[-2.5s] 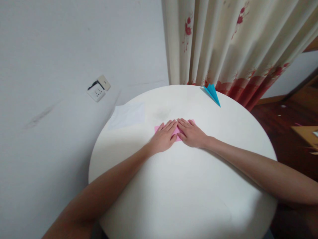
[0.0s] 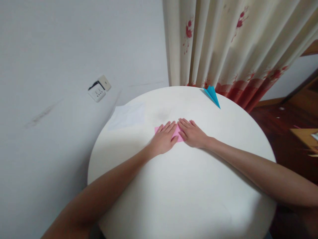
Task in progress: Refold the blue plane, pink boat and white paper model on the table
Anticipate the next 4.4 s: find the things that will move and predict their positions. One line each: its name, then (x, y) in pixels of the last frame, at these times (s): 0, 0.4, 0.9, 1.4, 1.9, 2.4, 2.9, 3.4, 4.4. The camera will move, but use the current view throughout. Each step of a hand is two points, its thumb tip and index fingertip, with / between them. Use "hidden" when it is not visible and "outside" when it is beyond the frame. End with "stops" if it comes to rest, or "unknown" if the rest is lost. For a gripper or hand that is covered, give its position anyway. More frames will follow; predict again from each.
right hand: (179, 133)/(178, 123) (186, 128)/(186, 119) (186, 126)/(187, 124) (187, 126)/(188, 120) (180, 132)/(176, 133) (181, 136)/(173, 129) (181, 132)/(179, 123) (179, 132)/(176, 122) (179, 131)/(187, 117)

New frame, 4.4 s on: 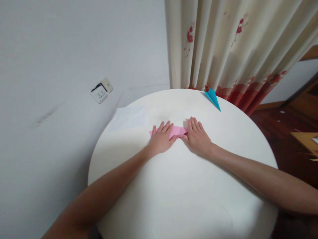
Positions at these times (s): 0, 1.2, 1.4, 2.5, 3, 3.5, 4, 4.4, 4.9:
pink origami paper: (175, 131) (173, 132) (176, 135) (180, 133) (178, 127) (181, 124) (182, 126) (180, 132) (176, 133)
left hand: (177, 136)/(174, 125) (176, 135)/(173, 124) (177, 139)/(179, 128) (176, 132)/(178, 120) (168, 124)/(167, 116) (171, 125)/(171, 120) (174, 128)/(174, 122) (172, 136)/(181, 126) (173, 134)/(178, 126)
right hand: (180, 134)/(188, 120) (177, 137)/(177, 128) (182, 133)/(180, 137) (187, 130)/(189, 134) (187, 124)/(191, 128) (189, 122)/(191, 126) (190, 122)/(190, 126) (186, 127)/(185, 125) (179, 138)/(177, 127)

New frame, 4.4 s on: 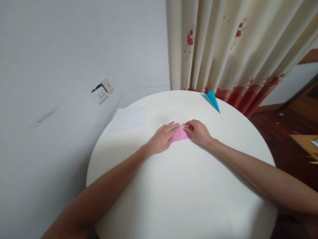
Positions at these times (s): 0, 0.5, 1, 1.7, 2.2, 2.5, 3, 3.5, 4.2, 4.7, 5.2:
pink origami paper: (179, 133) (176, 134) (176, 134) (173, 136) (173, 138) (172, 137) (176, 135) stops
left hand: (172, 137)/(180, 127) (173, 135)/(178, 127) (175, 138)/(177, 127) (171, 139)/(171, 123) (171, 147)/(175, 128) (167, 152)/(172, 128) (174, 140)/(175, 128) unknown
right hand: (185, 128)/(185, 126) (178, 139)/(177, 128) (177, 138)/(176, 127) (177, 138)/(176, 128) (177, 139)/(176, 127) (177, 139)/(176, 128) (177, 139)/(178, 127) (185, 132)/(191, 122) (181, 140)/(177, 129) (182, 140)/(177, 129) (181, 137)/(177, 129)

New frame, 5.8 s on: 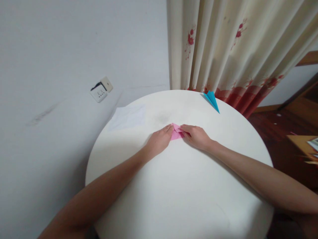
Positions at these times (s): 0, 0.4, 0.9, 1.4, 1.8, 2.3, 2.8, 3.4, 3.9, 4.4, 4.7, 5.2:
pink origami paper: (176, 132) (175, 131) (175, 130) (173, 128) (175, 137) (177, 138) stops
left hand: (168, 134)/(175, 127) (166, 131)/(171, 124) (168, 126)/(169, 119) (165, 122)/(172, 117) (166, 131)/(172, 120) (175, 141)/(178, 128) (174, 140)/(177, 128) (175, 142)/(181, 134) (175, 144)/(182, 138) (175, 144)/(181, 137) (174, 139)/(179, 132) (177, 140)/(177, 128)
right hand: (184, 133)/(178, 132) (182, 131)/(177, 127) (183, 133)/(177, 122) (176, 140)/(170, 125) (172, 154)/(169, 133) (179, 140)/(174, 128) (177, 144)/(175, 128) (191, 129)/(187, 122) (185, 131)/(183, 123) (183, 130)/(181, 122) (181, 134)/(178, 124) (180, 136)/(177, 126)

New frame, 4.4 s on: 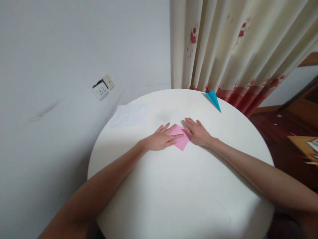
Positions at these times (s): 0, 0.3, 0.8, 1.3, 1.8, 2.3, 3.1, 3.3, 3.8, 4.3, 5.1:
left hand: (176, 142)/(183, 135) (176, 137)/(180, 130) (178, 138)/(178, 126) (179, 138)/(180, 125) (178, 138)/(180, 127) (177, 138)/(179, 127) (170, 130)/(170, 122) (172, 128)/(175, 121) (175, 146)/(181, 138) (175, 133)/(176, 138) (171, 130)/(174, 117)
right hand: (185, 128)/(182, 121) (182, 132)/(180, 122) (181, 134)/(178, 124) (180, 135)/(178, 124) (181, 137)/(182, 124) (176, 138)/(176, 125) (177, 140)/(176, 127) (177, 140)/(176, 127) (180, 137)/(176, 128) (182, 130)/(177, 132) (182, 132)/(177, 124)

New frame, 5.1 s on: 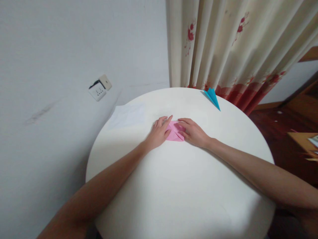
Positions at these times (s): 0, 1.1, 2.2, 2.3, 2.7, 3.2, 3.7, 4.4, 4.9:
left hand: (169, 129)/(172, 116) (176, 140)/(175, 125) (173, 135)/(177, 130) (173, 131)/(176, 129) (174, 130)/(172, 132) (176, 128)/(175, 128) (178, 130)/(177, 134) (176, 125)/(175, 135) (178, 130)/(175, 138)
right hand: (181, 132)/(175, 124) (178, 139)/(174, 126) (182, 132)/(181, 135) (182, 130)/(182, 133) (183, 125)/(185, 124) unknown

